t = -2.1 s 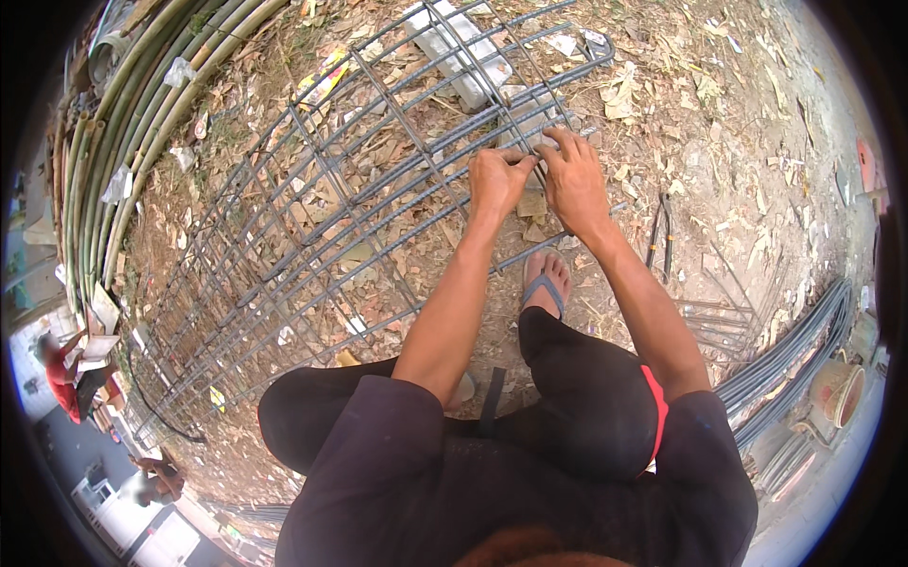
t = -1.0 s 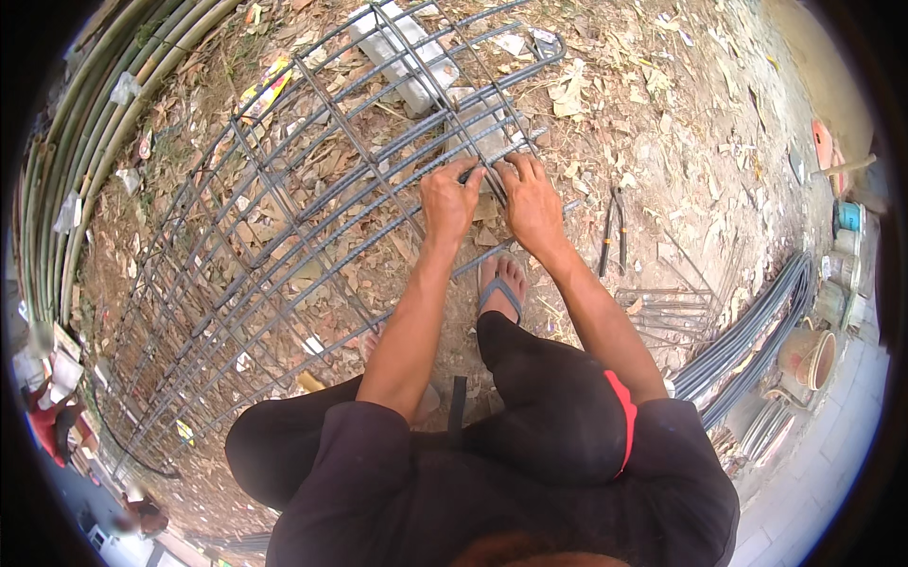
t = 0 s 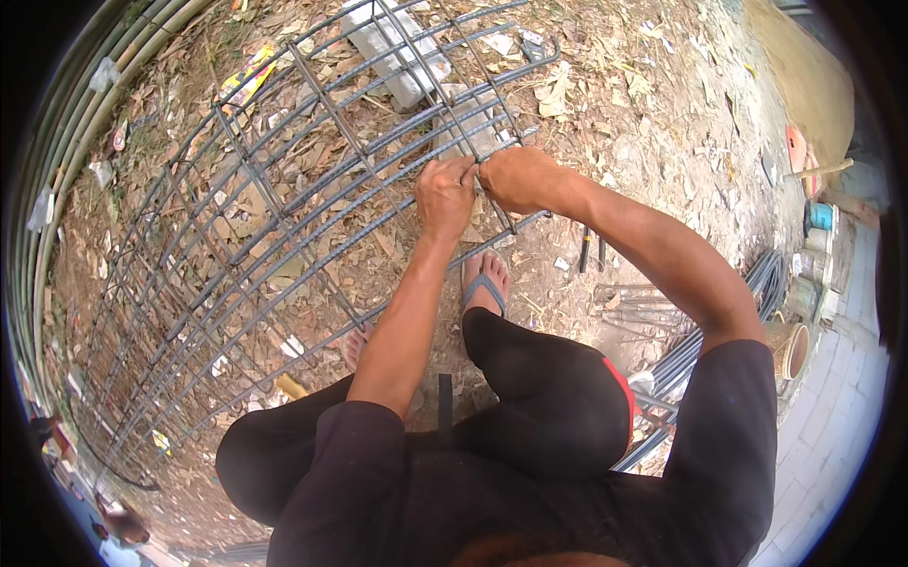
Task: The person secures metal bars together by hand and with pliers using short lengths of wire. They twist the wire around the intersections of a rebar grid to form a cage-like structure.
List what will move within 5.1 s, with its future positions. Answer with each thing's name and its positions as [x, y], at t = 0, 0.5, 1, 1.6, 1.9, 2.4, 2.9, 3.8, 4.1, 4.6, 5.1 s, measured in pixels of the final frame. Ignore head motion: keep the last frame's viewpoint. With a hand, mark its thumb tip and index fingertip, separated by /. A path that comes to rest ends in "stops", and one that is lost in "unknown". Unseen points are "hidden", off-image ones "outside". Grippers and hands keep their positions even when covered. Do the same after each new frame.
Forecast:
black pliers with orange band: [592, 244] [592, 244] [602, 228] [591, 224] [589, 221] [644, 217] [815, 242] [511, 152] [486, 149] [476, 146] [463, 171]
left hand: [472, 168]/[471, 159] [465, 144]/[456, 160] [460, 129]/[455, 163] [466, 125]/[462, 170] [472, 124]/[453, 169] [468, 123]/[463, 166] [470, 124]/[465, 164] [475, 118]/[474, 161] stops
right hand: [491, 174]/[500, 172] [599, 212]/[615, 214] [592, 237]/[609, 230] [589, 240]/[607, 241] [583, 235]/[601, 235] [648, 230]/[641, 223] [809, 251]/[798, 238] [580, 155]/[579, 133] [577, 144]/[572, 124] [569, 137]/[568, 125] [563, 174]/[561, 138]

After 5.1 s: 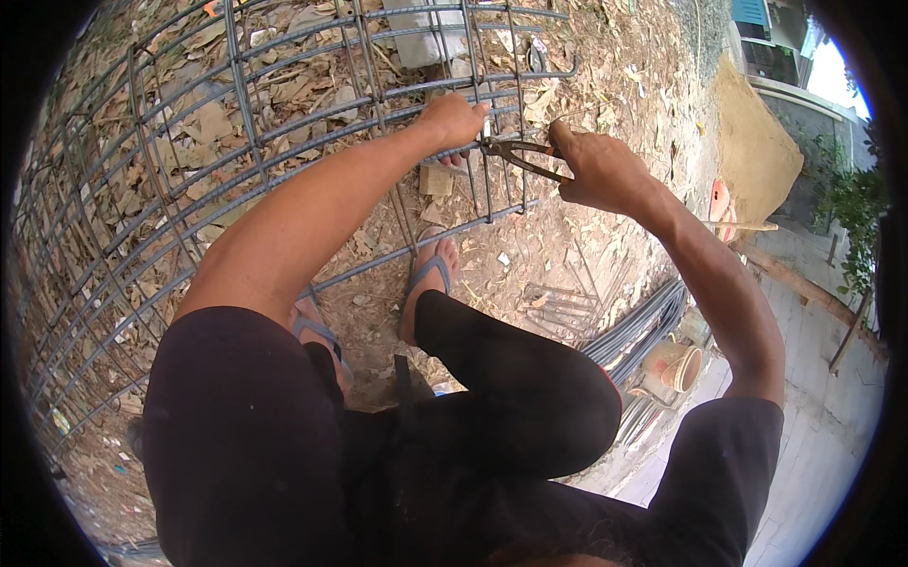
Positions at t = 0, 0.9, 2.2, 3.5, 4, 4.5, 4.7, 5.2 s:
black pliers with orange band: [536, 157] [527, 184] [542, 147] [539, 172] [535, 142] [531, 153] [531, 181] [520, 172]
right hand: [564, 181]/[567, 149] [543, 213]/[557, 196] [580, 163]/[569, 132] [540, 176]/[570, 201] [557, 145]/[562, 128] [547, 168]/[564, 149] [543, 177]/[545, 210] [543, 196]/[540, 188]

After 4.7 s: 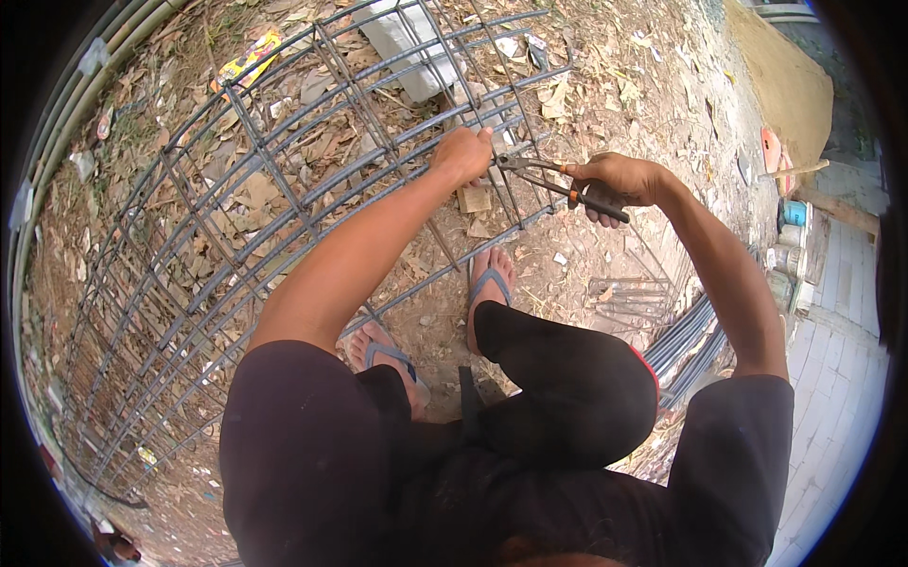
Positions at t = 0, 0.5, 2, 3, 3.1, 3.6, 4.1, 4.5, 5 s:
black pliers with orange band: [553, 180] [544, 174] [575, 252] stops
long rebar cage: [277, 198] [277, 198] [322, 174] [344, 148] [345, 156] [356, 165] [348, 156] [290, 205] [280, 232]
gray-brown concrete block: [475, 113] [475, 113] [466, 145] [494, 171] [491, 175] [505, 179] stops
left hand: [490, 128]/[480, 167] [485, 128]/[474, 162] [433, 240]/[422, 274] [430, 241]/[419, 274] [428, 240]/[418, 272] [425, 234]/[417, 265] [427, 239]/[418, 273] [437, 246]/[418, 273] [446, 244]/[430, 270]
right hand: [562, 174]/[575, 206] [570, 192]/[567, 185] [452, 196]/[491, 157] [476, 224]/[515, 181] [476, 231]/[512, 191] [477, 242]/[529, 197] [555, 252]/[575, 238] [593, 213]/[598, 205] [414, 230]/[406, 206]

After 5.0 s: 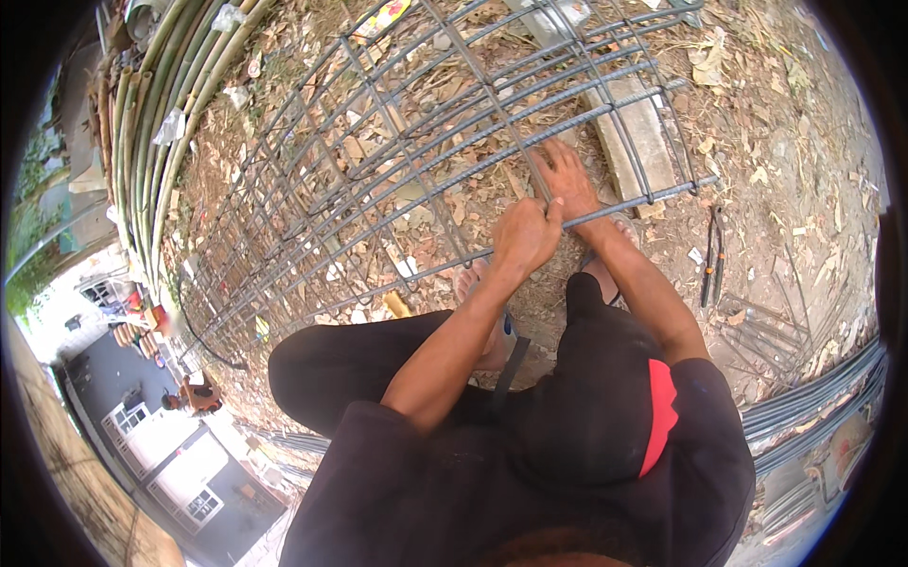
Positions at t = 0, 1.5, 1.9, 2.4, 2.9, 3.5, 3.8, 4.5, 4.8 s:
long rebar cage: [376, 163] [415, 133] [431, 117] [433, 115] [364, 137] stops
small concrete chunk: [541, 173] [608, 227] [637, 213] [642, 206] hidden hidden hidden hidden hidden
left hand: [558, 201]/[542, 224] [550, 208]/[536, 238] [547, 202]/[531, 230] [544, 199]/[531, 228] [543, 216]/[521, 217] [491, 381]/[480, 362] [491, 384]/[483, 366] [311, 520]/[303, 504] [290, 457]/[292, 445]
right hand: [542, 182]/[537, 155] [592, 244]/[627, 215] [619, 229]/[659, 208] [615, 210]/[655, 189] [689, 236]/[727, 232] [701, 255]/[713, 257] [671, 262]/[680, 261] [671, 281]/[690, 281] [644, 303]/[663, 295]

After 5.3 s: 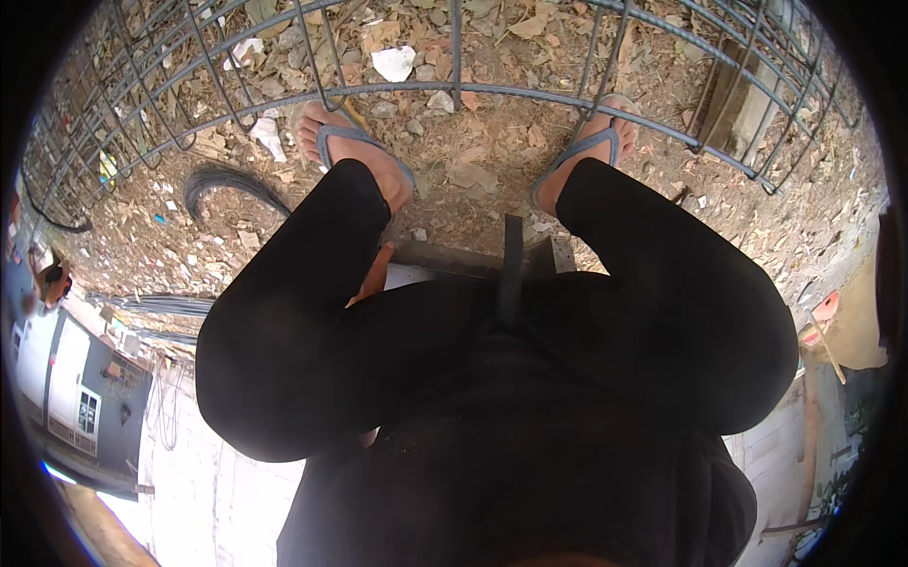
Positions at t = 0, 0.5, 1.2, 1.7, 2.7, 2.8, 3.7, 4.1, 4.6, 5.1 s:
short tie wire: hidden hidden hidden hidden [652, 166] [661, 150] [703, 148] [697, 135] [690, 128] [699, 146]
low dark wooden stool: [461, 262] [470, 265] [492, 246] hidden hidden hidden hidden hidden hidden hidden
left hand: [330, 237]/[333, 240] [311, 205]/[310, 208] [277, 214]/[276, 208] outside [677, 135]/[654, 104] [674, 131]/[648, 103] [679, 128]/[664, 110] stops
right hand: [517, 191]/[525, 183] [516, 192]/[517, 190] [673, 192]/[659, 194] [706, 385]/[717, 377] [635, 189]/[633, 168] [643, 172]/[640, 150] [707, 150]/[707, 147] [743, 141]/[747, 138] [670, 116]/[670, 93] [680, 160]/[678, 152]

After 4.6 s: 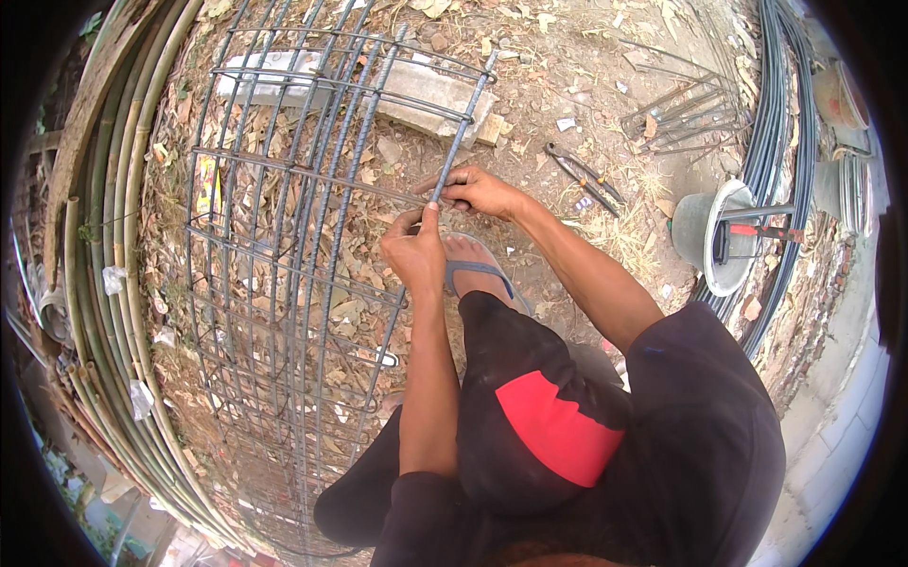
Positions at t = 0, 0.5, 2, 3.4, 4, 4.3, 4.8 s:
black pliers with orange band: [583, 177] [583, 177] [583, 177] [583, 177] [579, 172] [586, 166] [467, 175]
left hand: [432, 204]/[424, 213] [431, 205]/[425, 214] [414, 210]/[411, 207] [407, 192]/[429, 212] [410, 188]/[436, 209] [418, 184]/[443, 205] [432, 172]/[452, 195]
right hand: [439, 197]/[423, 191] [468, 202]/[466, 198] [439, 217]/[446, 204] [434, 218]/[446, 215] [590, 194]/[600, 168] [598, 189]/[606, 170] [533, 143]/[523, 146]

